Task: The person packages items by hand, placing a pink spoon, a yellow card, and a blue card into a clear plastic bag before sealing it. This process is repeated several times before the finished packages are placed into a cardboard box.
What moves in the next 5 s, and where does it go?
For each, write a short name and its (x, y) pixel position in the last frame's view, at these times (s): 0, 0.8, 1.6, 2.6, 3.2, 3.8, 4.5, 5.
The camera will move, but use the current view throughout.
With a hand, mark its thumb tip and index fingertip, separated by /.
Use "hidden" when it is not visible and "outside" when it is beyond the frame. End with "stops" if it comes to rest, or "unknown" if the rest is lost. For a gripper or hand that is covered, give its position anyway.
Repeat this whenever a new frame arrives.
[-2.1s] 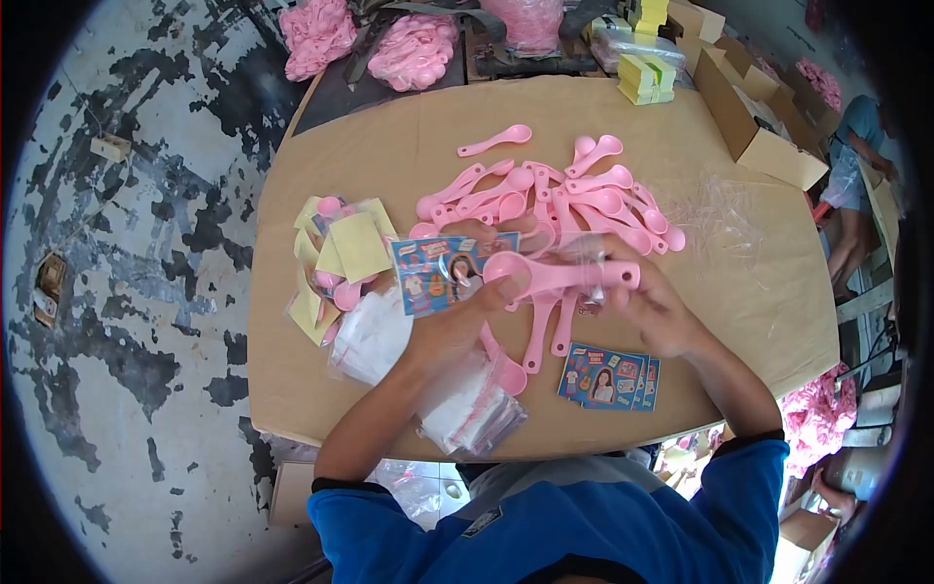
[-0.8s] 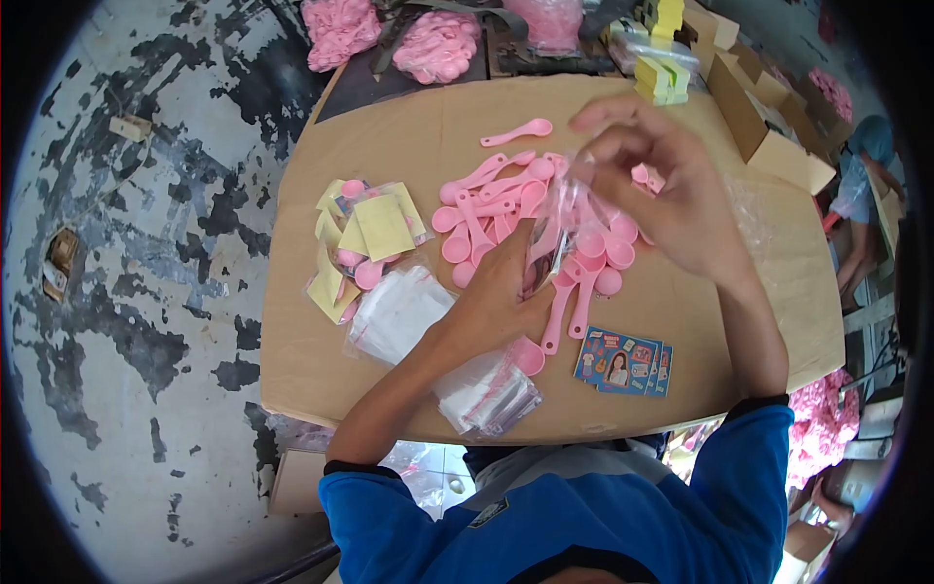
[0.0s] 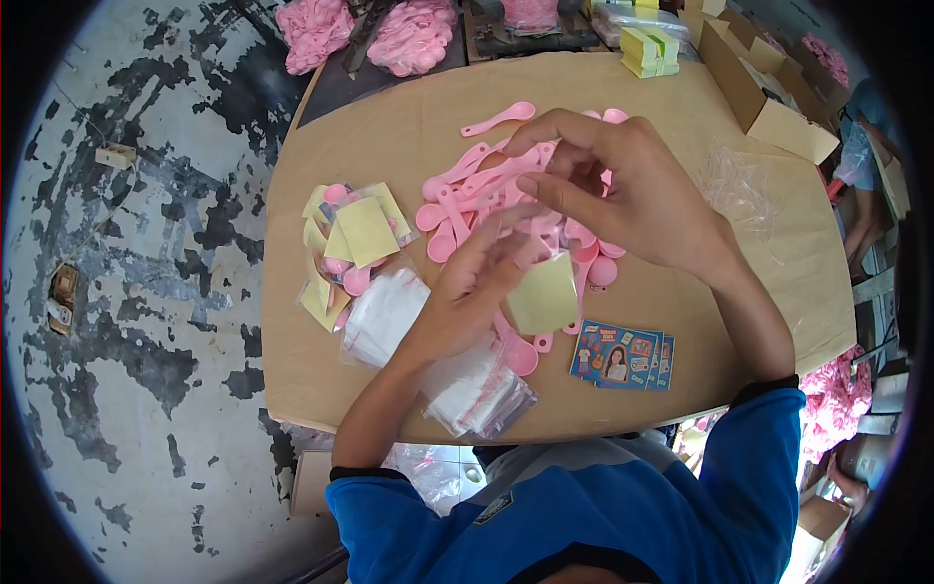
clear bag with blue and yellow card: (543, 274) (547, 299) (550, 272) (540, 297) (561, 304) (568, 307) (563, 324) (549, 307)
pink plastic spoon: hidden (559, 277) (556, 247) (554, 266) (572, 275) (582, 265) (581, 286) (561, 268)
left hand: (525, 249)/(541, 210) (503, 239)/(531, 215) (527, 238)/(542, 224) (521, 241)/(545, 223) (540, 247)/(570, 229) (545, 263)/(568, 241) (524, 291)/(558, 293) (537, 291)/(508, 286)
right hand: (541, 191)/(528, 160) (530, 225)/(521, 210) (731, 140)/(719, 121) (578, 267)/(560, 242) (594, 270)/(575, 256) (610, 260)/(587, 235) (638, 293)/(607, 299) (628, 282)/(588, 287)

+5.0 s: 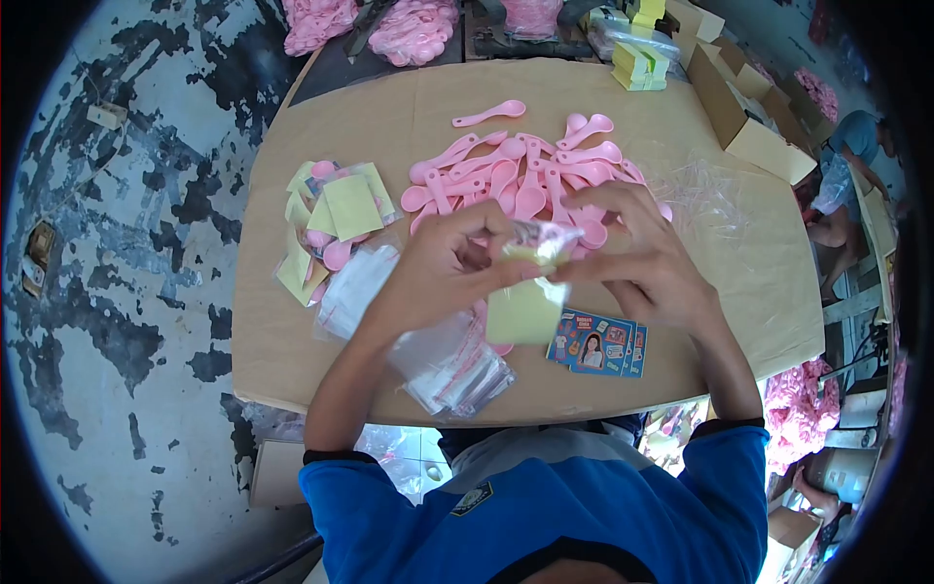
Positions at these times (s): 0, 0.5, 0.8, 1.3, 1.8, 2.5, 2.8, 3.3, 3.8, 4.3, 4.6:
clear bag with blue and yellow card: (528, 289) (362, 200) (376, 183) stops
clear plastic bag: hidden (405, 327) (414, 344) (475, 238) (438, 180) (441, 184) (433, 187) (467, 195) (490, 220) (503, 245) (497, 228)
blue printed card with yellow back: (591, 342) (591, 342) (591, 342) (591, 342) (581, 274) (568, 235) (571, 241) (549, 251) (515, 244) (508, 258) (518, 238)
left hand: (524, 263)/(497, 255) (341, 183)/(339, 164) (433, 343)/(431, 343) (500, 224)/(522, 216) (483, 191)/(487, 185) (482, 186)/(478, 171) (475, 189)/(469, 174) (518, 219)/(508, 192) (531, 223)/(544, 200) (540, 236)/(560, 196) (510, 209)/(520, 176)
right hand: (611, 260)/(574, 259) (452, 308)/(469, 301) (459, 302)/(469, 306) (557, 304)/(559, 291) (596, 274)/(586, 264) (574, 236)/(563, 236) (579, 241)/(565, 239) (565, 259)/(554, 251) (565, 257)/(546, 236) (559, 271)/(538, 252) (561, 258)/(543, 228)

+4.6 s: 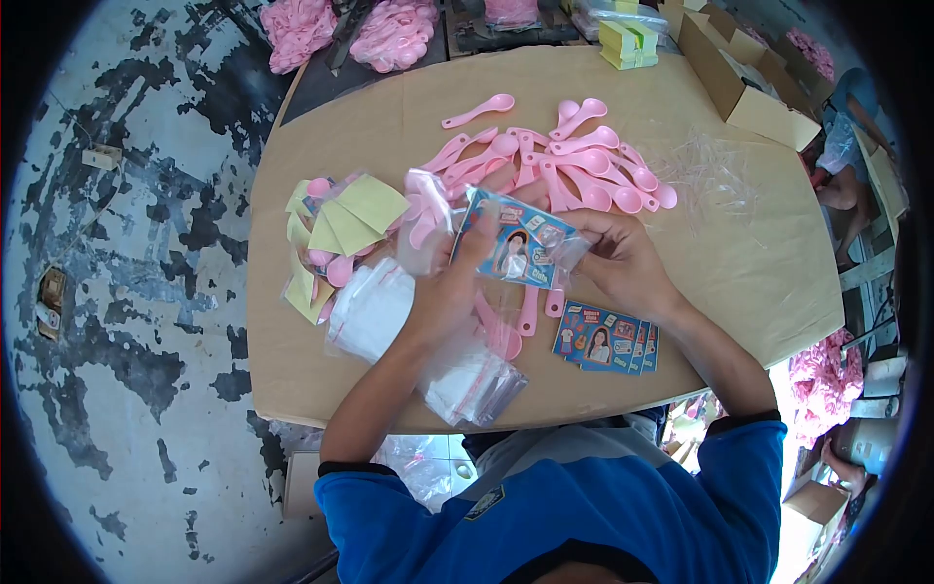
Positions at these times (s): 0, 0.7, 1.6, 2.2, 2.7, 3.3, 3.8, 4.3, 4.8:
clear plastic bag: (489, 234) (478, 240) (447, 209) (468, 210) (468, 211) (468, 217) (481, 227) (484, 236) (503, 252)
blue printed card with yellow back: (514, 239) (440, 246) (386, 216) (408, 219) (411, 218) (413, 224) (422, 233) (424, 237) (447, 251)
pink plastic spoon: (530, 302) (530, 302) (626, 182) (642, 177) (632, 179) (635, 178) (629, 191) (630, 206) (625, 211)
left hand: (497, 215)/(507, 177) (520, 263)/(489, 197) (452, 213)/(416, 154) (486, 227)/(449, 151) (483, 244)/(437, 143) (506, 248)/(450, 161) (514, 265)/(461, 166) (515, 278)/(466, 174) (533, 303)/(498, 200)
right hand: (559, 257)/(538, 227) (592, 216)/(565, 217) (633, 190)/(619, 191) (662, 176)/(644, 183) (656, 176)/(639, 194) (661, 173)/(650, 207) (643, 190)/(627, 207) (597, 237)/(581, 199) (577, 249)/(574, 226)

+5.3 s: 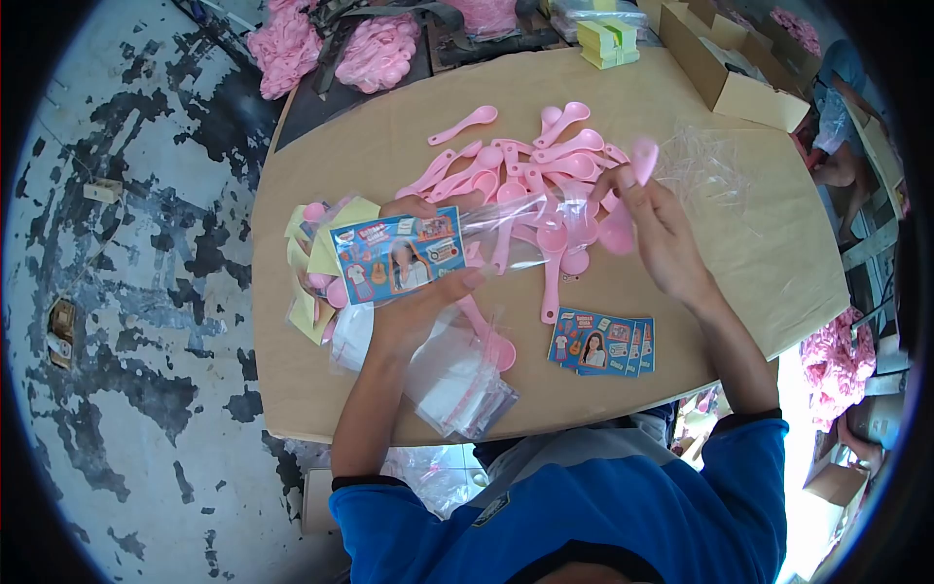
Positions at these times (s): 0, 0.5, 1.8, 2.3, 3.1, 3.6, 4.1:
clear plastic bag: (455, 244) (455, 240) (537, 260) (537, 310) (546, 296) (535, 291) (538, 301)
blue printed card with yellow back: (400, 254) (405, 251) (546, 293) (541, 336) (550, 324) (538, 314) (539, 320)
pink plastic spoon: (630, 197) (588, 213) (510, 280) (519, 287) (527, 275) stops
left hand: (485, 281)/(431, 209) (481, 277)/(429, 198) (539, 293)/(547, 242) (502, 249)/(516, 220) (497, 239)/(515, 221) (501, 234)/(528, 218) (512, 252)/(526, 229)
right hand: (616, 180)/(594, 189) (630, 207)/(591, 200) (531, 205)/(509, 180) (515, 237)/(500, 217) (725, 163)/(720, 173) (551, 279)/(540, 256) (546, 280)/(530, 255)

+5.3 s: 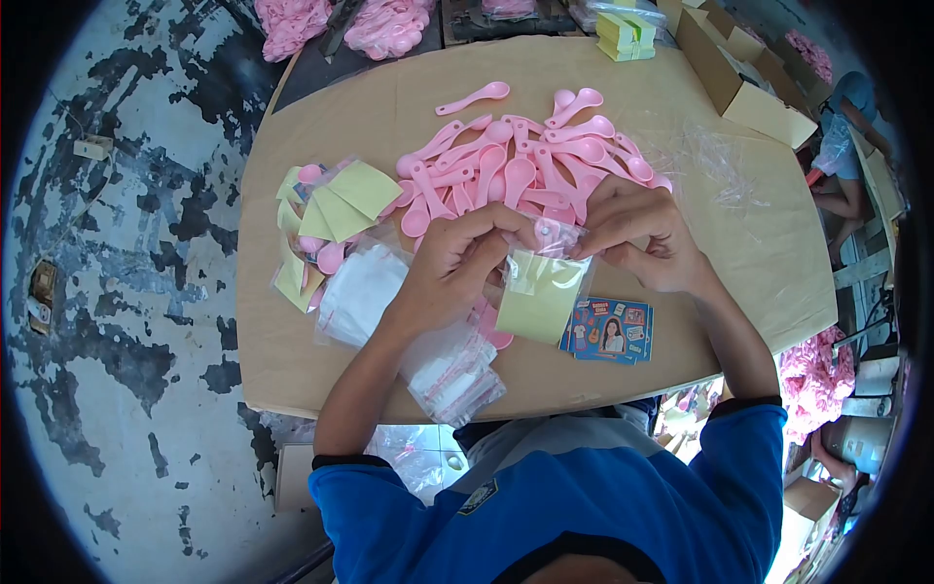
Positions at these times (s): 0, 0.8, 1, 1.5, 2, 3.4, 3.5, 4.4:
clear plastic bag: (543, 285) (451, 194) (339, 150) stops
blue printed card with yellow back: (540, 298) (449, 203) (334, 146) stops
pink plastic spoon: (549, 238) (458, 142) (352, 155) stops
clear plastic bag: hidden hidden (360, 351) (389, 331) (446, 244) (397, 186) (396, 179) (450, 208)
blue printed card with yellow back: (607, 330) (607, 330) (607, 330) (607, 330) (607, 330) (497, 196) (494, 191) (464, 208)
left hand: (501, 240)/(528, 242) (220, 203)/(211, 175) (282, 309)/(269, 288) (439, 393)/(435, 367) (442, 198)/(477, 190) (448, 177)/(463, 156) (440, 173)/(457, 152) (485, 224)/(478, 172)
right hand: (607, 255)/(581, 250) (442, 178)/(442, 180) (430, 281)/(438, 249) (456, 281)/(439, 258) (572, 303)/(566, 271) (510, 207)/(502, 209) (507, 202)/(498, 201) (501, 206)/(493, 207)

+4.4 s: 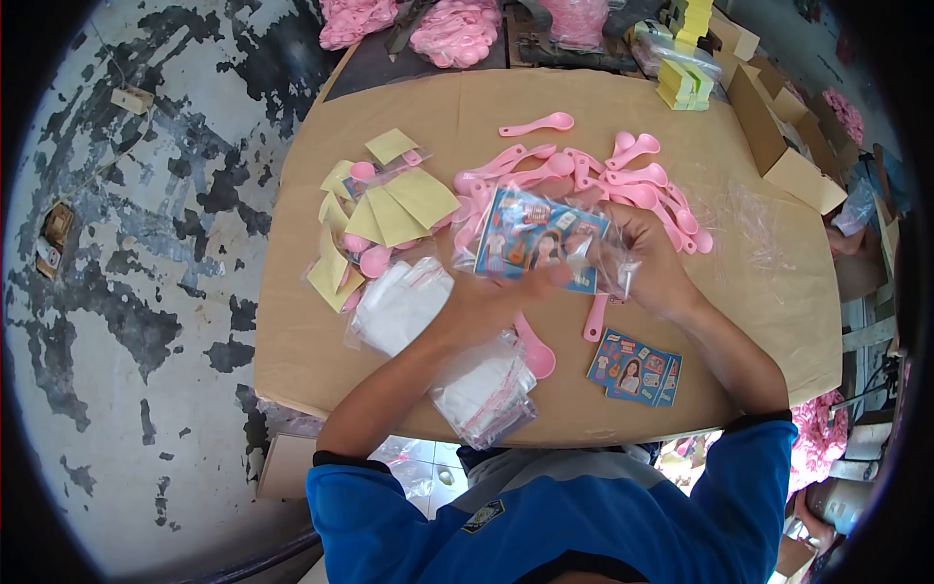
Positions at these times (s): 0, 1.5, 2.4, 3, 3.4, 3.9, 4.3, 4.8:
clear plastic bag: (537, 241) (498, 194) (665, 176) (621, 250) (598, 290) (587, 322) (587, 296) (578, 294)
blue printed card with yellow back: (541, 241) (432, 196) (620, 168) (588, 280) (591, 326) (574, 352) (580, 323) (566, 317)
pink plastic spoon: (531, 343) (606, 253) (710, 194) (601, 238) (600, 286) (592, 315) (591, 286) (585, 274)
left hand: (565, 262)/(560, 208) (477, 199)/(451, 142) (513, 195)/(509, 147) (592, 292)/(593, 266) (556, 241)/(575, 232) (562, 268)/(576, 261) (558, 240)/(581, 227) (560, 239)/(573, 232)
right hand: (576, 245)/(564, 243) (622, 268)/(623, 255) (732, 205)/(719, 193) (662, 171)/(642, 148) (615, 218)/(609, 206) (587, 264)/(582, 237) (751, 196)/(742, 205) (712, 184)/(699, 161)

